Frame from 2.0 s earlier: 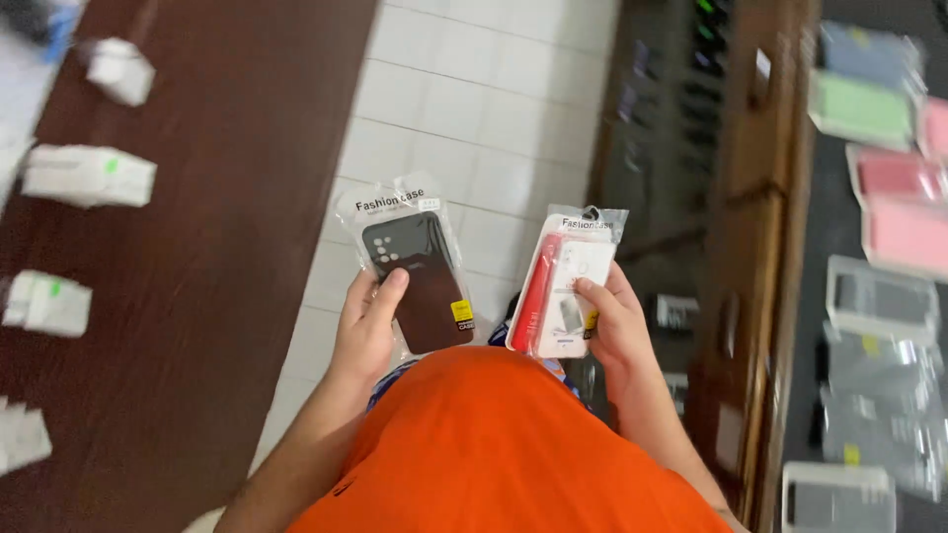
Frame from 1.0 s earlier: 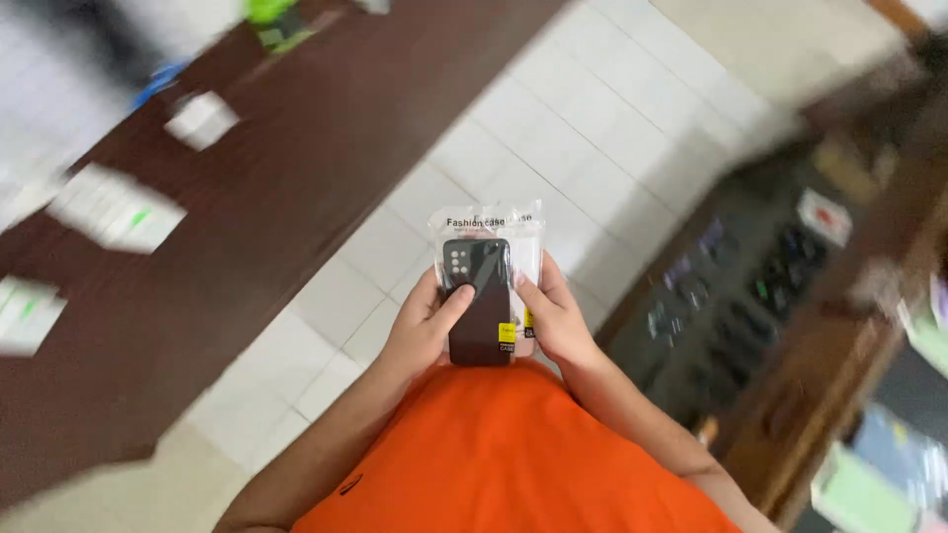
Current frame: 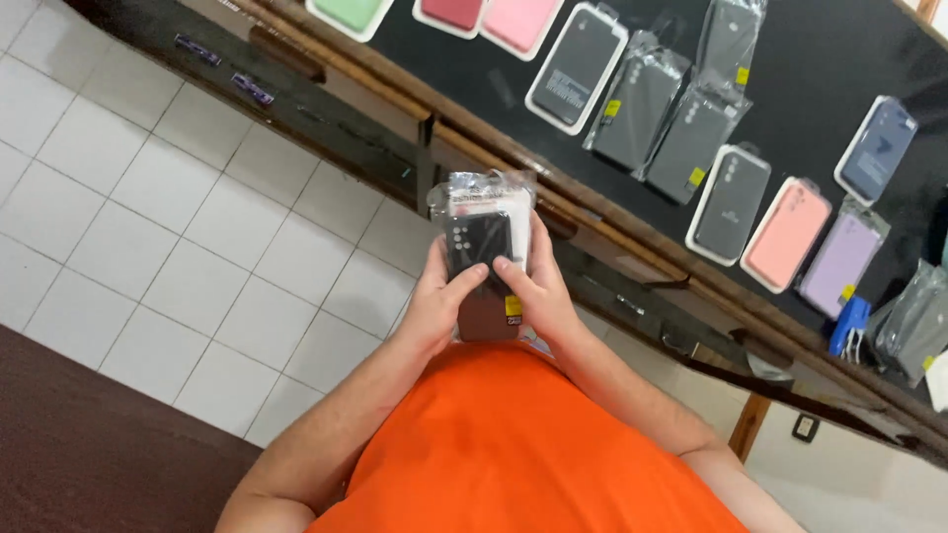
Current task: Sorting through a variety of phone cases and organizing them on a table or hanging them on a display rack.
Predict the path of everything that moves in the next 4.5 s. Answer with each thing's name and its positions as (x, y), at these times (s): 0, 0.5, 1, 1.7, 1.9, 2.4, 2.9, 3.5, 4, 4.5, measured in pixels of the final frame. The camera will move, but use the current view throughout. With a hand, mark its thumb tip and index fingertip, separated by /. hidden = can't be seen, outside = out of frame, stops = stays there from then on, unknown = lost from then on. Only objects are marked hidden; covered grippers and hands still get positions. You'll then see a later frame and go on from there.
black phone case in plastic bag: (484, 271) (493, 165) (454, 146) (449, 116) (475, 124) stops
bunch of red and white packaged cases: (512, 230) (482, 112) (445, 90) (417, 41) (411, 15) stops
dark green phone case in plastic bag: hidden hidden hidden outside outside outside outside outside outside (436, 85)
left hand: (487, 268)/(461, 231) (463, 166)/(435, 142) (363, 109)/(344, 114) (254, 47)/(270, 34) outside outside outside outside outside outside
right hand: (500, 257)/(529, 209) (536, 153)/(533, 115) (489, 127)/(489, 96) (436, 58)/(434, 35) (334, 3)/outside outside outside outside outside (423, 98)/(470, 89)

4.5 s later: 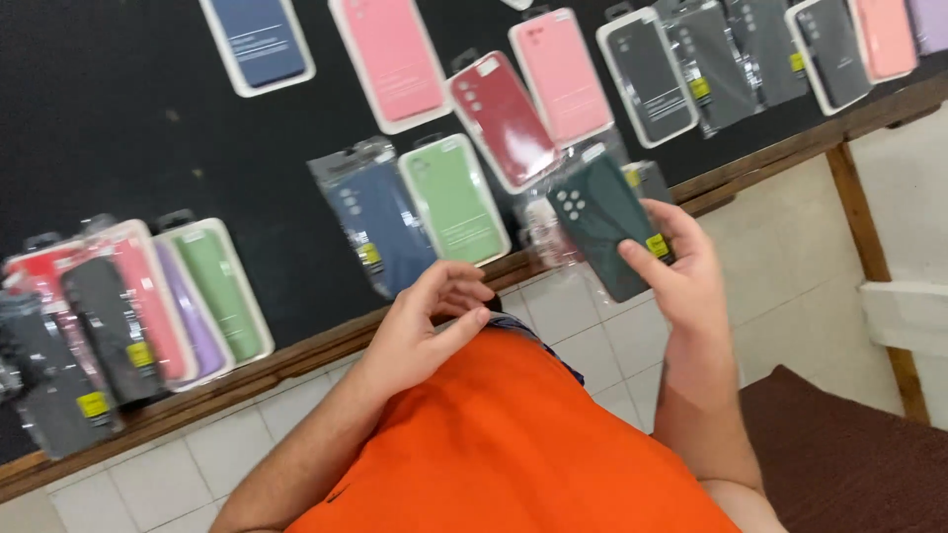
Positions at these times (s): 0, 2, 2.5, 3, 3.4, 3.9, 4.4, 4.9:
dark green phone case in plastic bag: (607, 222) (618, 188) stops
left hand: (485, 315)/(482, 276) (451, 7)/outside outside outside outside (457, 166)/(441, 133) (628, 156)/(613, 134) (730, 103)/(702, 73)
right hand: (621, 245)/(640, 201) (618, 144)/(616, 111) (618, 147)/(619, 124) (614, 145)/(614, 122) (648, 162)/(648, 141) (690, 151)/(696, 132) outside outside

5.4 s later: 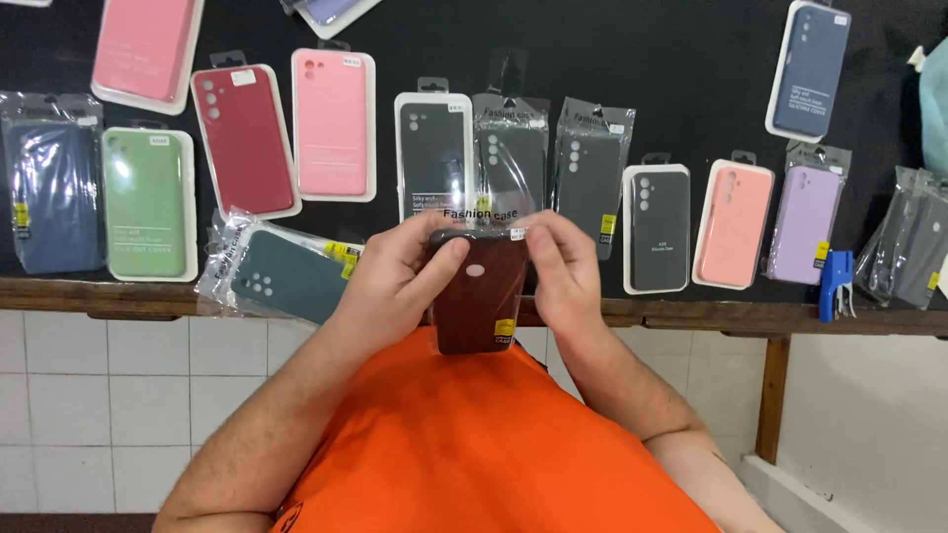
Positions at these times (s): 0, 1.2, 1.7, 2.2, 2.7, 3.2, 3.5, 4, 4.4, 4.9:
bagged black case with round cutout: (480, 281) (596, 51) (633, 71) (619, 55) (605, 67) stops
left hand: (462, 243)/(475, 247) (409, 228)/(402, 205) (413, 219)/(410, 201) (415, 225)/(409, 199) (411, 231)/(404, 205) (423, 244)/(416, 218) (419, 260)/(412, 234) (416, 274)/(412, 251) (419, 287)/(412, 262) (429, 289)/(424, 265)
right hand: (535, 225)/(504, 227) outside outside (716, 2)/outside (671, 116)/(677, 104) (650, 245)/(693, 207) (707, 252)/(697, 238) (593, 253)/(623, 222) (543, 233)/(566, 205) (694, 249)/(745, 232)

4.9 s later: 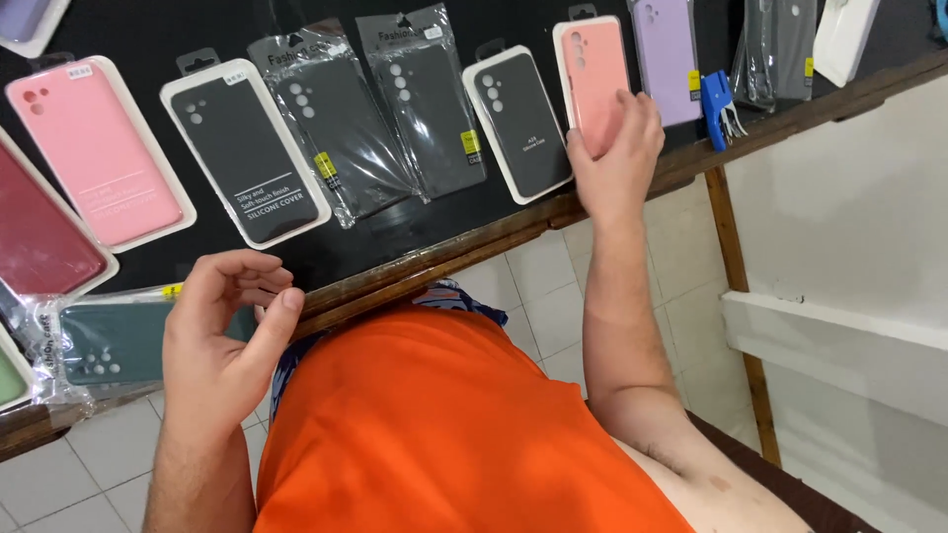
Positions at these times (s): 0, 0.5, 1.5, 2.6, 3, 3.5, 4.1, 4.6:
salmon case in white box: (594, 81) (523, 118) (562, 72) stops
gray phone case in clear bag: (424, 107) (424, 107) (424, 107) (461, 91) (465, 99) stops
gray phone case in crinkled bag: (336, 127) (336, 127) (336, 127) (336, 127) (346, 125) (339, 124) (309, 133) (309, 133)
left hand: (292, 292)/(276, 269) (316, 281)/(302, 257) (314, 269)/(297, 246) (319, 281)/(307, 254) (292, 325)/(271, 296) (255, 364)/(227, 334) outside outside
right hand: (574, 132)/(615, 94) (512, 184)/(564, 121) (502, 145)/(558, 76) (440, 178)/(462, 126) (390, 205)/(373, 161) (381, 208)/(375, 157) (308, 210)/(309, 173) (279, 204)/(294, 158)

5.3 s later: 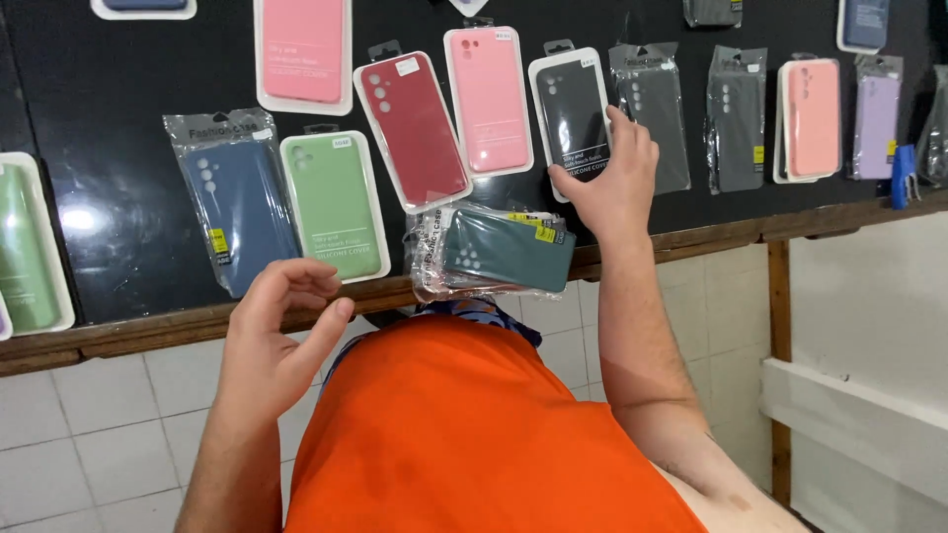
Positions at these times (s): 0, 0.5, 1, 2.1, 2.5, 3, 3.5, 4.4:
black silicone cover in white box: (575, 118) (526, 52) (493, 76) (481, 55) (481, 55) (481, 55) (481, 55) hidden
pink silicone cover in white box: (304, 49) (304, 49) (304, 49) (304, 49) (285, 42) (300, 9) (502, 86) (529, 99)
left hand: (345, 308)/(328, 278) (370, 287)/(362, 262) (354, 289)/(345, 264) (333, 279)/(324, 255) (331, 277)/(323, 254) (313, 269)/(304, 246) (314, 268)/(305, 245) (368, 294)/(347, 250)
right hand: (554, 174)/(609, 110) (515, 122)/(556, 48) (471, 134)/(504, 67) (365, 137)/(397, 29) (234, 49)/outside outside/(305, 1) (474, 129)/(487, 67) (339, 163)/(317, 120)

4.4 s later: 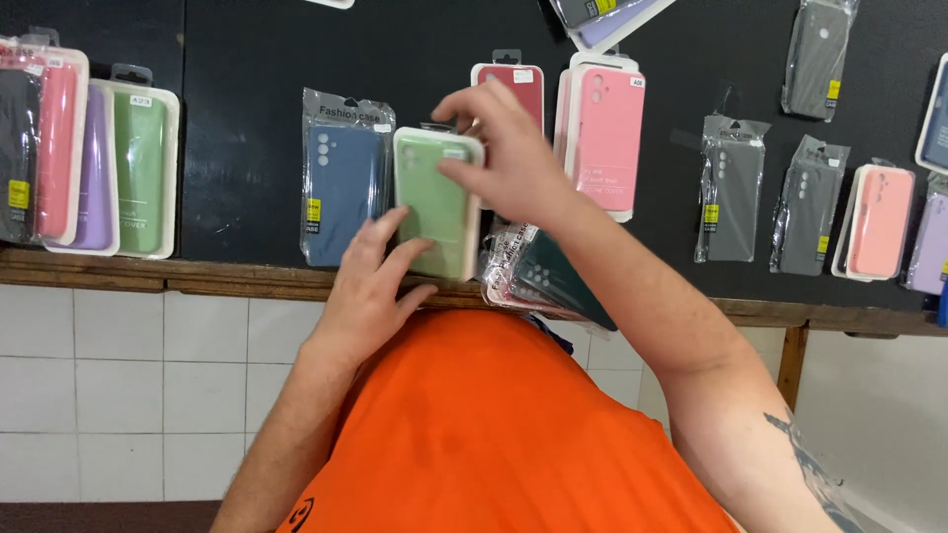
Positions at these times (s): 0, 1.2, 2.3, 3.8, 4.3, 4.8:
dark gray phone case in plastic bag: (590, 9) (590, 9) (590, 9) (590, 9) (669, 11) (773, 13)
light green case in white box: (437, 203) (591, 204) stops
navy silicone cover in white box: outside outside outside (594, 124) stops
blue phone case in plastic bag: (345, 181) (344, 174) (336, 186) (390, 166) (391, 175) (402, 174)
lavender case in white box: (619, 24) (619, 24) (619, 24) (619, 24) (678, 58) (750, 99)
left hand: (432, 289)/(427, 245) (378, 243)/(357, 200) (330, 201)/(329, 152) (417, 190)/(374, 133) (394, 208)/(359, 156) (426, 175)/(399, 117)
right hand: (448, 165)/(442, 123) (445, 192)/(447, 151) (444, 59)/outside (665, 31)/(707, 1) unknown

